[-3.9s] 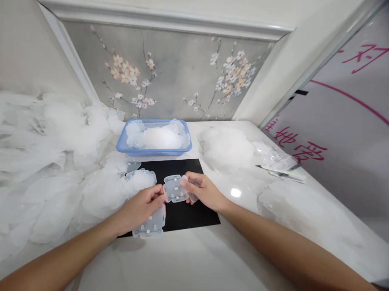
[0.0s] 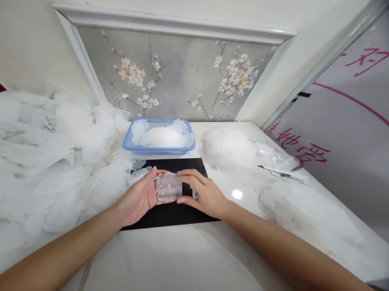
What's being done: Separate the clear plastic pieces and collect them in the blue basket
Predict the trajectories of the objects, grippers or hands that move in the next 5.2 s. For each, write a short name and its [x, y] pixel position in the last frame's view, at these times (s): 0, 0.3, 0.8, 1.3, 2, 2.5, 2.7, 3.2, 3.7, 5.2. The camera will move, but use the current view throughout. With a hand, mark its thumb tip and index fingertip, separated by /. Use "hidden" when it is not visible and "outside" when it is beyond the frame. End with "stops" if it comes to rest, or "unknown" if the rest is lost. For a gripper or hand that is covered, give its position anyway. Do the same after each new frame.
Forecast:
bunch of clear plastic pieces: [195, 192] [191, 196] [195, 184] [203, 188] [202, 185] [192, 194] [193, 196] [201, 189] [203, 188] [208, 189]
clear plastic piece: [169, 188] [168, 189] [176, 188] [179, 182] [183, 176] hidden hidden hidden hidden hidden
clear plastic piece: hidden hidden hidden hidden [159, 194] [165, 190] [166, 189] [181, 176] [182, 177] [184, 179]
clear plastic piece: hidden hidden hidden hidden hidden [162, 178] [164, 176] [162, 179] [162, 178] [158, 201]
left hand: [159, 166]/[170, 175] [160, 167]/[171, 174] [158, 182]/[165, 175] [153, 184]/[158, 178] [164, 174]/[160, 173] [163, 176]/[164, 163] [163, 173]/[165, 163] [152, 192]/[162, 162] [152, 189]/[162, 160] [171, 180]/[173, 193]
right hand: [178, 197]/[175, 181] [176, 198]/[171, 181] [181, 181]/[182, 183] [187, 174]/[181, 174] [191, 168]/[188, 169] [182, 193]/[178, 191] [180, 192]/[177, 195] [189, 168]/[187, 171] [190, 169]/[187, 169] [191, 168]/[197, 175]

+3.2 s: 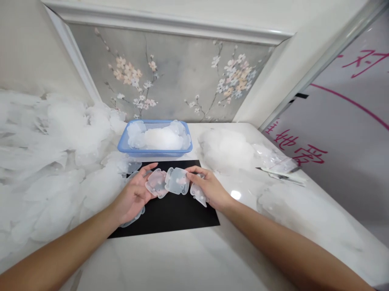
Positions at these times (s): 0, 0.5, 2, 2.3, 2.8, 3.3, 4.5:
bunch of clear plastic pieces: [198, 193] [200, 193] [205, 194] [206, 190] [201, 197] [197, 201] [199, 200]
clear plastic piece: [177, 180] [178, 181] [180, 183] [185, 178] hidden hidden hidden
clear plastic piece: [157, 184] [157, 183] [153, 207] [164, 190] [167, 186] [173, 186] hidden
left hand: [146, 197]/[157, 166] [146, 195]/[157, 164] [167, 184]/[169, 198] [161, 187]/[163, 178] [157, 173]/[165, 173] [157, 180]/[161, 170] [142, 182]/[139, 180]
right hand: [186, 172]/[184, 174] [186, 173]/[183, 173] [187, 172]/[194, 179] [191, 168]/[197, 172] [184, 192]/[201, 189] [180, 182]/[180, 186] [183, 182]/[200, 185]

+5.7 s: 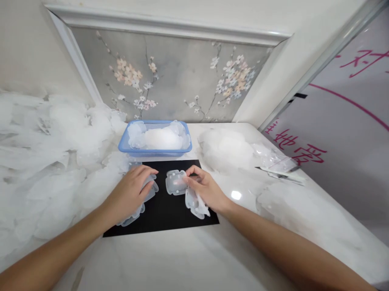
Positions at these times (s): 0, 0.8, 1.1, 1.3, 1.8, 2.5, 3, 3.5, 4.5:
bunch of clear plastic pieces: [197, 202] [204, 199] [197, 203] [190, 209] [193, 207] [205, 197] [193, 199] [191, 203] [236, 184]
clear plastic piece: hidden [149, 177] [158, 182] [163, 184] [170, 186] [176, 183] hidden hidden hidden
clear plastic piece: hidden hidden hidden hidden hidden [149, 191] [161, 185] [164, 188] hidden
left hand: [156, 180]/[160, 175] [150, 169]/[146, 178] [153, 166]/[158, 171] [153, 165]/[162, 170] [157, 176]/[162, 173] [154, 181]/[153, 186] [157, 172]/[158, 173] [157, 173]/[160, 175] [137, 189]/[141, 185]
right hand: [182, 177]/[186, 180] [184, 176]/[183, 175] [181, 184]/[182, 184] [174, 205]/[172, 180] [178, 187]/[176, 191] [186, 175]/[186, 184] [181, 187]/[191, 185] [178, 194]/[172, 178] [227, 153]/[227, 158]

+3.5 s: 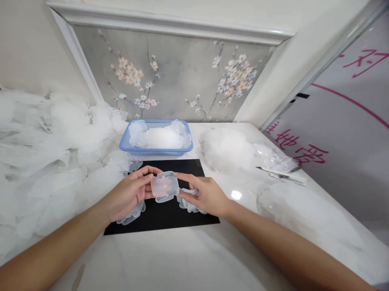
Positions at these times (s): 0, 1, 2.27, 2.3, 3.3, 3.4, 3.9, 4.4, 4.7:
bunch of clear plastic pieces: [192, 202] [237, 183] hidden hidden hidden hidden hidden hidden hidden
clear plastic piece: hidden hidden [141, 179] [142, 179] [179, 182] [180, 182] [182, 182] [180, 181] [186, 174]
clear plastic piece: hidden hidden [133, 168] [132, 168] [152, 177] [154, 177] [157, 179] [156, 180] [159, 175]
left hand: [158, 172]/[161, 173] [138, 188]/[142, 183] [143, 168]/[133, 168] [143, 167]/[135, 166] [156, 180]/[156, 167] [156, 181]/[158, 166] [154, 188]/[158, 162] [163, 189]/[163, 166] [161, 176]/[162, 171]
right hand: [179, 193]/[173, 176] [228, 152]/[228, 157] [163, 131]/[164, 123] [165, 129]/[164, 123] [185, 177]/[184, 168] [187, 177]/[185, 168] [189, 177]/[183, 175] [187, 181]/[183, 178] [190, 173]/[193, 179]

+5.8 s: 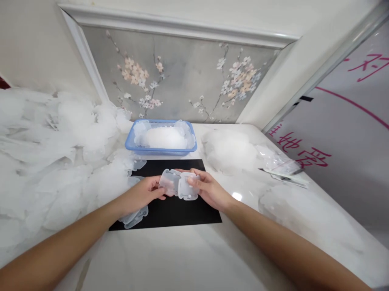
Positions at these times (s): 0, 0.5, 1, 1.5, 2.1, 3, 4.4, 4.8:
clear plastic piece: [188, 186] [193, 198] [192, 193] [199, 185] [199, 185] [200, 182] [201, 191] [199, 188]
clear plastic piece: hidden hidden [165, 187] [181, 175] [183, 174] [188, 169] [182, 182] [196, 180]
clear plastic piece: hidden hidden [162, 199] [165, 191] [164, 187] [166, 178] hidden hidden
left hand: [172, 189]/[177, 188] [128, 214]/[137, 218] [167, 187]/[163, 178] [163, 180]/[163, 169] [156, 181]/[163, 166] [158, 177]/[159, 165] [156, 193]/[172, 190] [156, 185]/[162, 192]
right hand: [187, 180]/[195, 184] [177, 180]/[186, 188] [175, 182]/[174, 177] [188, 165]/[187, 165] [190, 165]/[188, 166] [195, 158]/[193, 162] [183, 170]/[183, 170] [189, 166]/[187, 165]

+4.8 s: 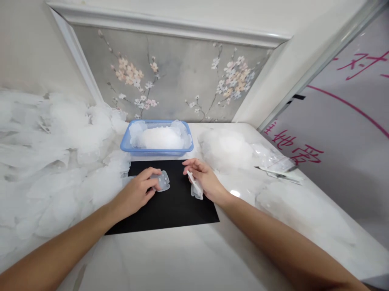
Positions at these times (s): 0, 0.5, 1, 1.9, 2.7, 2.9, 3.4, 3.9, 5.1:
clear plastic piece: [196, 188] [191, 204] [189, 201] [189, 200] [197, 195] [195, 197] [191, 202] [186, 208] [190, 194]
clear plastic piece: [160, 181] [166, 182] [167, 182] [165, 182] [173, 173] hidden hidden hidden hidden
stack of clear plastic pieces: hidden hidden hidden hidden [128, 187] [128, 188] [140, 179] [153, 185] [151, 182]
left hand: [153, 187]/[159, 194] [156, 187]/[154, 199] [156, 186]/[154, 197] [157, 188]/[155, 200] [130, 188]/[136, 179] [128, 193]/[136, 180] [145, 175]/[138, 176] [155, 173]/[153, 172] [149, 184]/[152, 169]
right hand: [186, 167]/[184, 166] [178, 185]/[173, 178] [177, 186]/[177, 177] [177, 187]/[180, 170] [184, 168]/[183, 164] [224, 143]/[221, 138] [210, 151]/[210, 145] [169, 190]/[168, 185] [183, 173]/[177, 169]

